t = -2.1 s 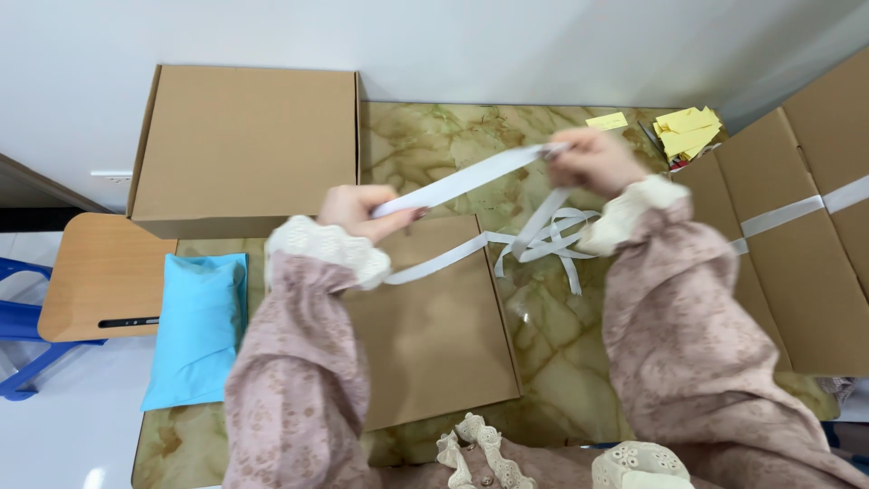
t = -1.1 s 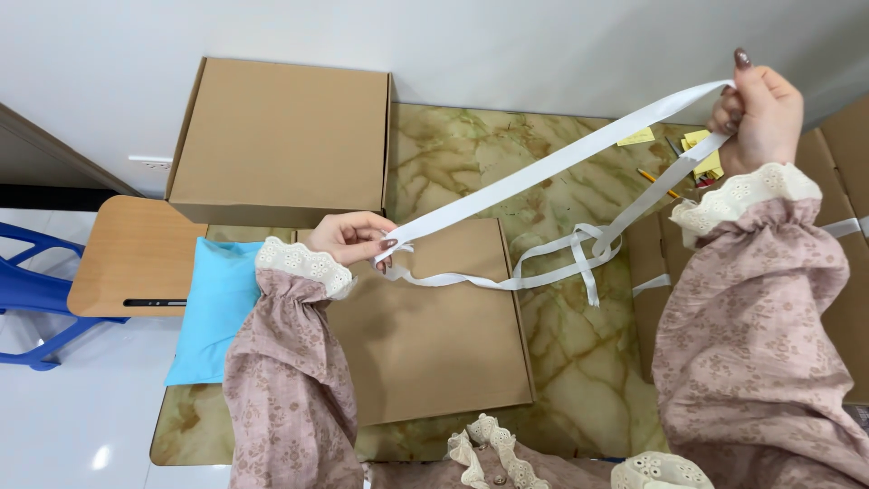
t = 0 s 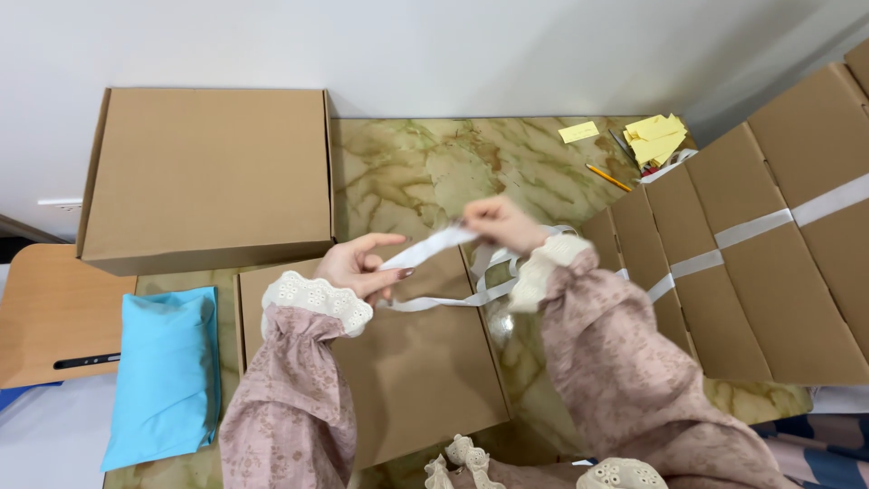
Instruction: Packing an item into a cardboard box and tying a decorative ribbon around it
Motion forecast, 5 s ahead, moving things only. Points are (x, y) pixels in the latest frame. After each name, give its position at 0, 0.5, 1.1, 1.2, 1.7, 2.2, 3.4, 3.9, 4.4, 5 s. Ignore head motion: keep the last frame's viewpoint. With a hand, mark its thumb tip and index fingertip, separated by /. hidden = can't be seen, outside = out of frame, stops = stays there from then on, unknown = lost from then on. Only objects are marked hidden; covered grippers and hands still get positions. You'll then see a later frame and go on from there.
white ribbon: (448, 239) (539, 139) (539, 137) (505, 155) (479, 217) (386, 209) (479, 217) stops
flat brown cardboard box: (377, 350) (377, 350) (377, 350) (377, 350) (377, 350) (377, 350) (372, 348) (428, 396) (494, 431) (495, 425)
left hand: (400, 278)/(402, 243) (284, 247)/(276, 256) (204, 225)/(195, 249) (222, 232)/(219, 243) (325, 248)/(329, 254) (230, 280)/(229, 292) (274, 348)/(250, 352) (330, 397)/(306, 405) (403, 435)/(377, 446) (314, 293)/(310, 303)
right hand: (465, 222)/(461, 227) (682, 59)/(684, 94) (652, 86)/(651, 114) (602, 132)/(603, 134) (339, 235)/(320, 232) (390, 197)/(399, 208) (445, 321)/(459, 304) (508, 375)/(517, 356) (591, 411)/(588, 394) (529, 345)/(538, 311)

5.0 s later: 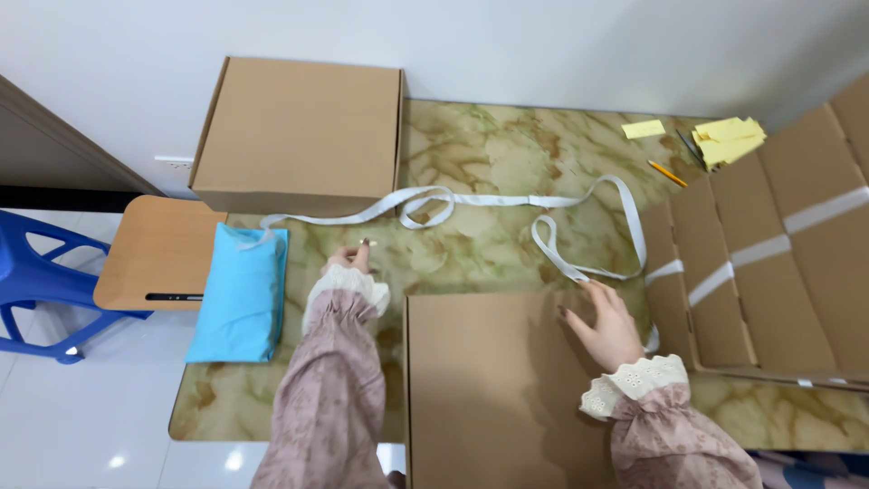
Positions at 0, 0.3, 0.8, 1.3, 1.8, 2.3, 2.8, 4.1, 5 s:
white ribbon: (528, 200) (528, 200) (520, 194) (487, 179) (502, 195) (495, 199) (453, 215) (445, 229) (450, 258)
flat brown cardboard box: (523, 394) (518, 383) (513, 377) (520, 374) stops
left hand: (368, 244)/(363, 256) (374, 220)/(389, 233) (362, 216)/(366, 224) (145, 259)/(152, 262) (393, 247)/(382, 235) (390, 250)/(385, 252) (342, 258)/(337, 269) (361, 266)/(354, 250) (387, 294)/(382, 268)
right hand: (567, 314)/(580, 283) (514, 297)/(515, 273) (506, 285)/(504, 269) (501, 263)/(501, 254) (536, 253)/(546, 235) (573, 232)/(571, 235) (642, 129)/(641, 140) (549, 231)/(548, 205) (571, 254)/(578, 259)

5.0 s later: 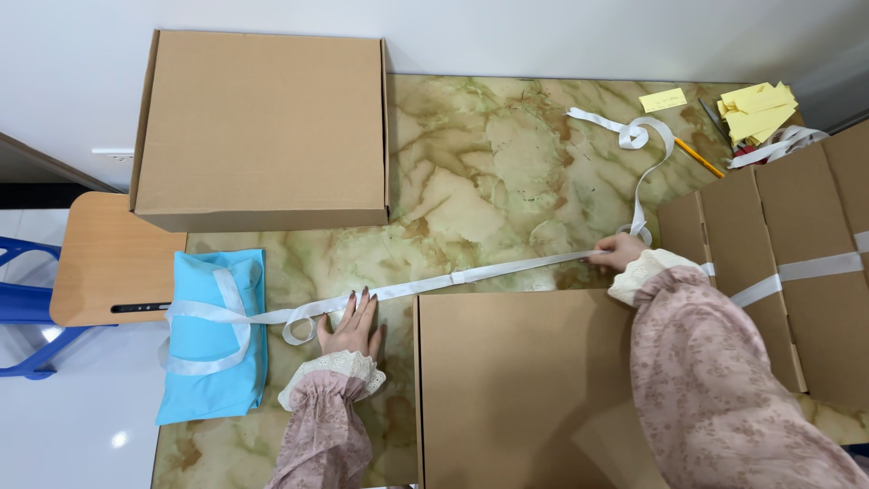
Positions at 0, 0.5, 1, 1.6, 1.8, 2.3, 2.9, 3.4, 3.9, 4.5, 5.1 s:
white ribbon: (452, 278) (454, 283) (455, 285) (351, 303) (351, 303) (351, 303) (351, 303) (351, 303) (336, 302) (327, 306) (433, 248)
flat brown cardboard box: (536, 391) (536, 391) (536, 391) (540, 391) (541, 397) (543, 371) (497, 287) (495, 285) (493, 293) stops
left hand: (382, 328)/(374, 297) (381, 332)/(376, 301) (380, 326)/(371, 301) (439, 428)/(412, 389) (433, 481)/(443, 421) (433, 443)/(419, 393) (424, 360)/(405, 317) (337, 323)/(329, 322) (311, 326)/(303, 329) (307, 334)/(297, 332) (346, 312)/(348, 305)
right hand: (586, 261)/(593, 266) (608, 245)/(612, 228) (584, 261)/(581, 249) (652, 388)/(649, 369) (657, 399)/(657, 375) (670, 373)/(671, 327) (598, 277)/(592, 236) (584, 241)/(591, 213) (402, 303)/(384, 278) (330, 316)/(336, 304) (449, 193)/(440, 227)

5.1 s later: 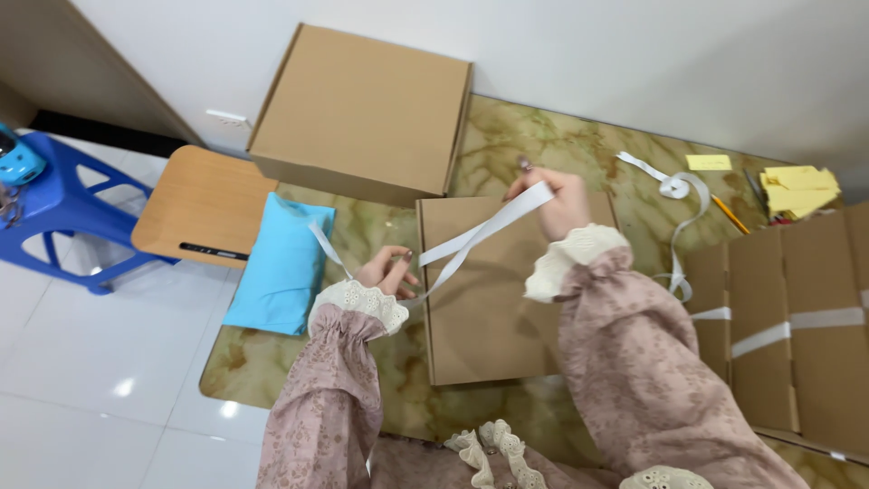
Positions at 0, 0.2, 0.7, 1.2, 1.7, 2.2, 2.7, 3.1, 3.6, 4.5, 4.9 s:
white ribbon: (489, 225) (532, 223) (648, 192) (543, 206) (522, 212) (514, 212) (713, 232) (723, 220) (673, 202) (538, 187) (560, 195)
flat brown cardboard box: (527, 285) (528, 289) (529, 292) (530, 276) (530, 276) (530, 276) (530, 276) (544, 288) (550, 289) (548, 281) (543, 285)
left hand: (410, 255)/(410, 254) (449, 251)/(438, 231) (525, 256)/(519, 250) (540, 240)/(531, 266) (538, 227)/(538, 255) (535, 222)/(540, 248) (526, 202)/(540, 230) (482, 187)/(505, 216) (445, 166)/(472, 203) (537, 136)/(548, 162) (591, 175)/(600, 175)
right hand: (520, 171)/(507, 196) (623, 147)/(582, 184) outside/(797, 115) (707, 171)/(723, 148) (646, 260)/(649, 280) (669, 250)/(661, 250) (763, 174)/(742, 175) (796, 130)/(765, 144) (696, 128)/(687, 142) (552, 208)/(542, 161) (538, 218)/(525, 210)

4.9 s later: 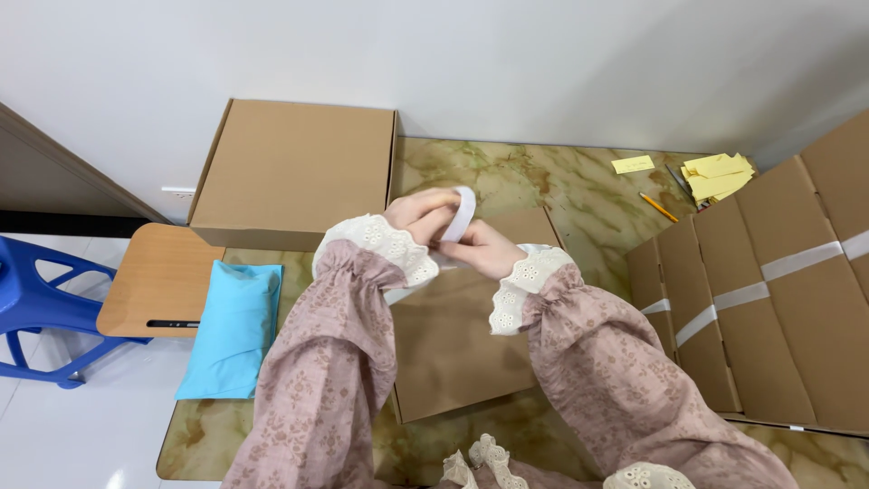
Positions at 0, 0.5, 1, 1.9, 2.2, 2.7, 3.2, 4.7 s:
white ribbon: (459, 224) (455, 249) (437, 261) (467, 270) (475, 268) (457, 289) (457, 291) (471, 320)
left hand: (456, 208)/(470, 205) (434, 250)/(429, 263) (333, 280)/(326, 297) (453, 283)/(450, 287) (439, 305)/(436, 316) (449, 361)/(441, 370) (454, 364)/(446, 372) (480, 453)/(486, 465)
right hand: (436, 250)/(423, 245) (456, 245)/(449, 262) (466, 239)/(461, 253) (461, 263)/(461, 279) (466, 232)/(464, 246) (465, 170)/(467, 184) (468, 151)/(477, 164) (486, 344)/(490, 349)

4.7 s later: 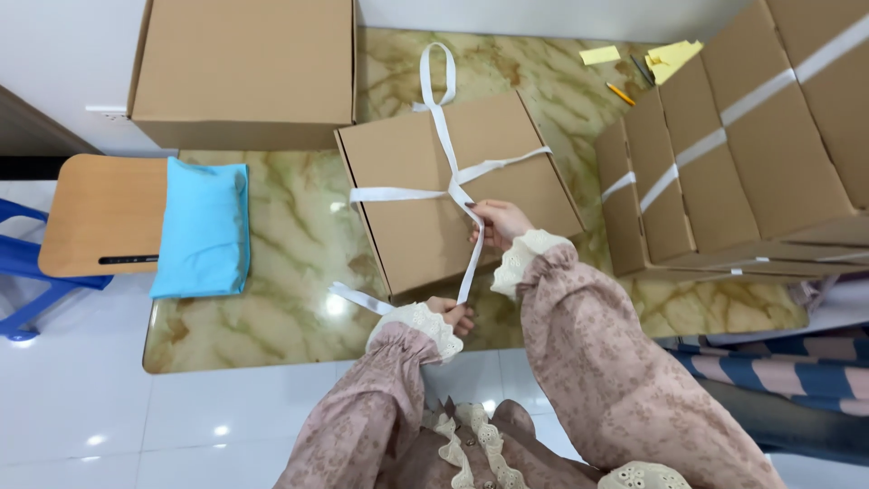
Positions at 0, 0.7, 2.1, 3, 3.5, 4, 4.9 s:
white ribbon: (455, 189) (473, 200) (467, 170) (471, 175) (468, 179) (467, 187) (491, 204)
flat brown cardboard box: (458, 190) (457, 186) (457, 186) (457, 173) (456, 178) (454, 190) (488, 211)
left hand: (470, 308)/(475, 321) (473, 326)/(457, 316) (442, 132)/(438, 134) (440, 118)/(422, 99) (441, 119)/(427, 107) (440, 119)/(425, 111) (431, 162)/(408, 161)
right hand: (471, 210)/(474, 215) (494, 244)/(496, 249) (495, 235)/(493, 242) (504, 255)/(500, 264) (515, 260)/(511, 265) (519, 272)/(519, 273) (569, 226)/(568, 227)

